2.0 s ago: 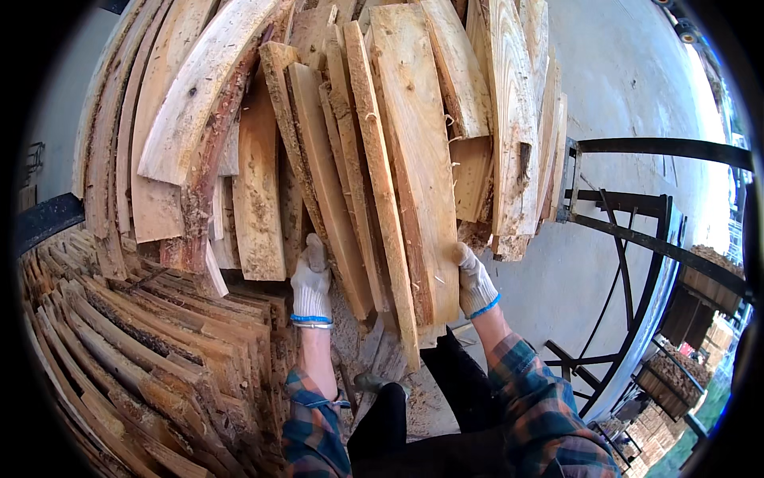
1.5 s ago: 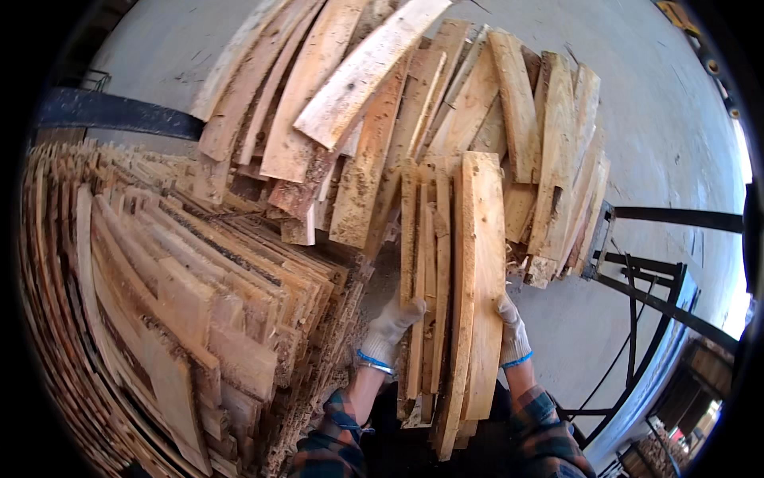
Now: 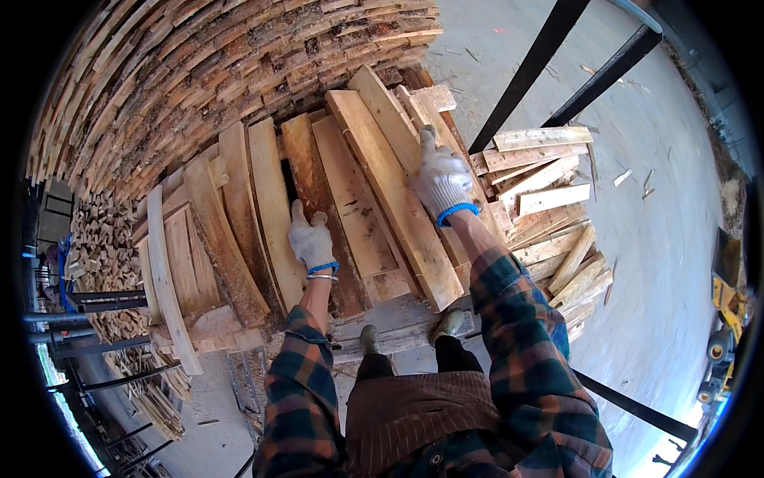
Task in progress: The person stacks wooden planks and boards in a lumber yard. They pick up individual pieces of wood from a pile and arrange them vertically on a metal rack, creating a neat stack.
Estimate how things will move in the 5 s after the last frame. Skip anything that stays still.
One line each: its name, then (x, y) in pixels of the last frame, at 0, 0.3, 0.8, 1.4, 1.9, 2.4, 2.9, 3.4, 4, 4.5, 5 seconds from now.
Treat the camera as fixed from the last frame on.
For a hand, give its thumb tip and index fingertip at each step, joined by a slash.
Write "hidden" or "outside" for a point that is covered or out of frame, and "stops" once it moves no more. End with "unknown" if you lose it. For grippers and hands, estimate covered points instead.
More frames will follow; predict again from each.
bundle of wooden planks: (412, 161) (420, 162) (411, 160) (490, 137) (458, 155) (466, 154) (425, 167) (463, 174) (443, 188) (442, 184) (479, 177)
smooth tan plank: (394, 197) (394, 197) (388, 200) (417, 153) (394, 186) (356, 161) stops
dark reddish bark plank: (318, 209) (333, 194) (341, 187) (341, 187) (341, 187) (341, 187) (341, 187) (341, 187) (341, 187) (341, 187) hidden
yellowish bark-edged plank: (275, 209) (275, 209) (275, 209) (275, 209) (275, 209) (295, 209) (285, 225) (280, 226) (287, 222) (287, 221) (300, 221)
left hand: (316, 218)/(297, 203) (359, 196)/(328, 186) (400, 188)/(366, 178) (414, 164)/(382, 162) (421, 183)/(368, 154) (306, 227)/(264, 203) (285, 228)/(259, 208) (275, 226)/(255, 207) (286, 220)/(263, 202) (301, 215)/(265, 201) (353, 195)/(309, 182)
right hand: (421, 172)/(432, 135) (424, 181)/(447, 146) (415, 179)/(427, 130) (492, 161)/(481, 154) (473, 161)/(469, 142) (472, 162)/(467, 145) (426, 179)/(442, 158) (444, 173)/(452, 137) (423, 181)/(437, 149) (437, 209)/(462, 162) (485, 171)/(481, 161)

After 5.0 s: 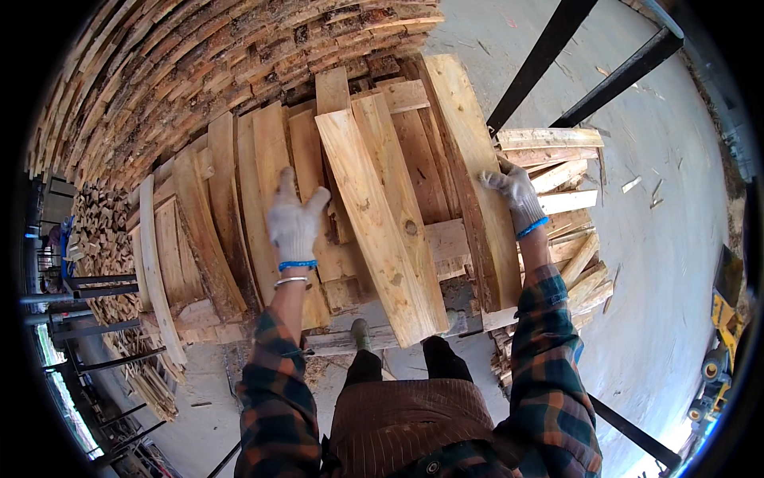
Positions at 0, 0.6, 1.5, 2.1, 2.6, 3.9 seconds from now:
bundle of wooden planks: (475, 177) (460, 180) (499, 187) (430, 175) (446, 160) hidden
pale yellow plank: (372, 227) (400, 218) (417, 177) (296, 192) (298, 196) (271, 184)
smooth tan plank: (333, 98) (333, 98) (371, 151) hidden hidden hidden
yellowish bark-edged plank: (284, 215) (264, 212) stops
left hand: (336, 192)/(293, 176) (372, 168)/(337, 173) (415, 203)/(395, 193) (293, 229)/(271, 218) (302, 224)/(280, 219) (195, 264)/(167, 256)
right hand: (481, 172)/(478, 160) (454, 169)/(454, 159) (509, 186)/(504, 170) (430, 167)/(439, 151) (449, 142)/(454, 142) (271, 199)/(301, 156)

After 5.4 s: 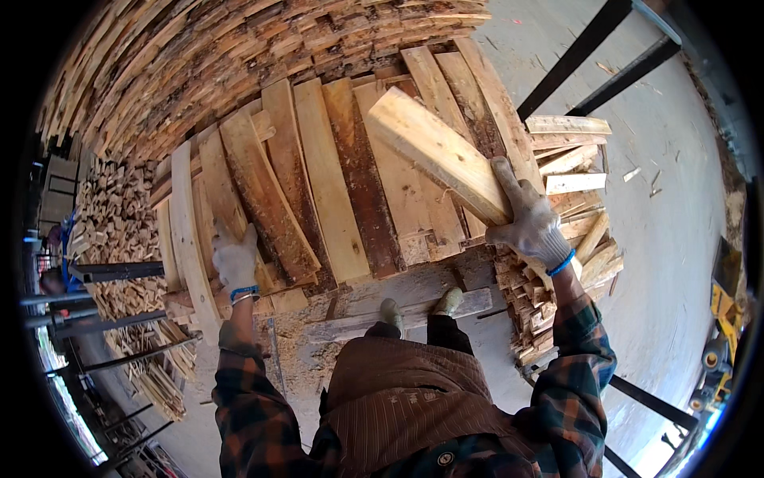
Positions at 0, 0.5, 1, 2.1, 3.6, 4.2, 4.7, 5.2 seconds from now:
pale yellow plank: (448, 158) (447, 193) (452, 204) (387, 84) (402, 79) stops
brown bark-edged slab: (267, 197) (267, 197) (267, 197) (267, 197) (337, 160) (328, 168) (327, 198) (321, 159)
light brown plank: (223, 191) (225, 202) (227, 205) (221, 212) (240, 204) (238, 217) (340, 174) (395, 148)
left hand: (249, 229)/(213, 221) (250, 228)/(218, 220) (251, 230)/(218, 220) (246, 245)/(210, 234) (243, 225)/(222, 224) (238, 226)/(228, 227) (326, 197)/(317, 183) (347, 180)/(319, 152)
right hand: (491, 235)/(501, 160) (455, 216)/(424, 172) (476, 213)/(442, 177) (397, 96)/(385, 84) (346, 156)/(353, 132) (334, 164)/(337, 155) (349, 175)/(353, 151) (403, 145)/(408, 133)

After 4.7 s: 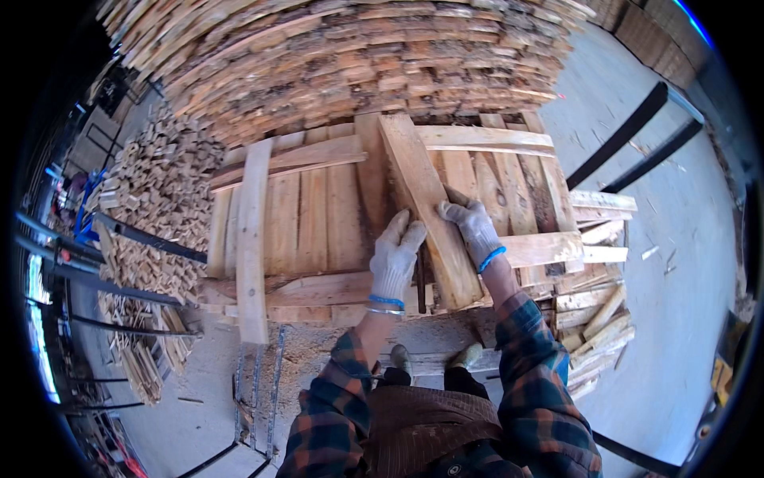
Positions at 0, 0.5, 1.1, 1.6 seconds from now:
brown bark-edged slab: (415, 227) (408, 192) (416, 194) (426, 197)
light brown plank: (430, 209) (468, 200) hidden hidden
golden yellow board: (218, 233) (218, 233) (266, 214) (224, 206)
left hand: (419, 225)/(405, 211) (423, 218)/(404, 186) (232, 241)/(231, 207) (224, 229)/(203, 217)
right hand: (439, 211)/(440, 193) (477, 198)/(480, 190) (424, 198)/(432, 182) (437, 202)/(448, 182)

